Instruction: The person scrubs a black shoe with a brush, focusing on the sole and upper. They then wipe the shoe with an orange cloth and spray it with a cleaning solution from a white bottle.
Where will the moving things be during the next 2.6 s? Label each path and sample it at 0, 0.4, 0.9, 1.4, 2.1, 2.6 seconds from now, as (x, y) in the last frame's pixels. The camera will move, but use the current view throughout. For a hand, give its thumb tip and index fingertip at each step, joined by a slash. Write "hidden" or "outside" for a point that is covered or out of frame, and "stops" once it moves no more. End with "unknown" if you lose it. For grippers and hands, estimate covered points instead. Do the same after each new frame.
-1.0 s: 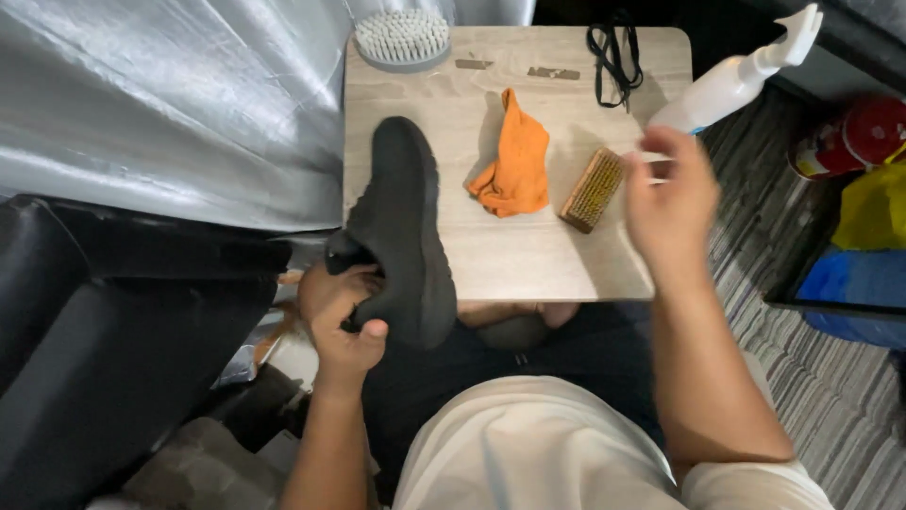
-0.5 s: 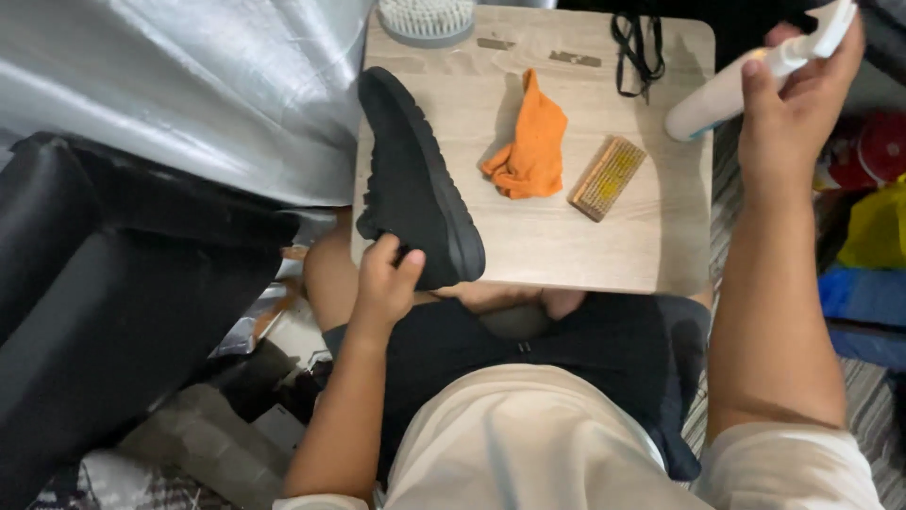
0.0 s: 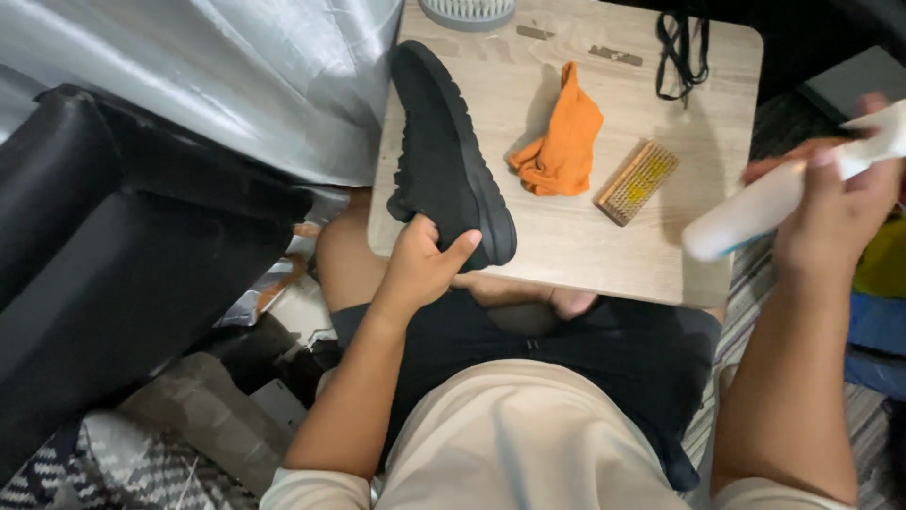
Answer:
white spray bottle: (781, 195) (692, 265) (687, 263) (691, 260) (755, 180) (772, 143)
left hand: (473, 234)/(449, 238) (475, 225)/(465, 217) (471, 228)/(459, 224) (468, 229)/(457, 223) (479, 232)/(453, 206) (475, 232)/(443, 234)
right hand: (816, 146)/(863, 108) (672, 208)/(664, 203) (663, 202)/(657, 212) (674, 196)/(661, 212) (765, 147)/(795, 114) (789, 169)/(805, 156)

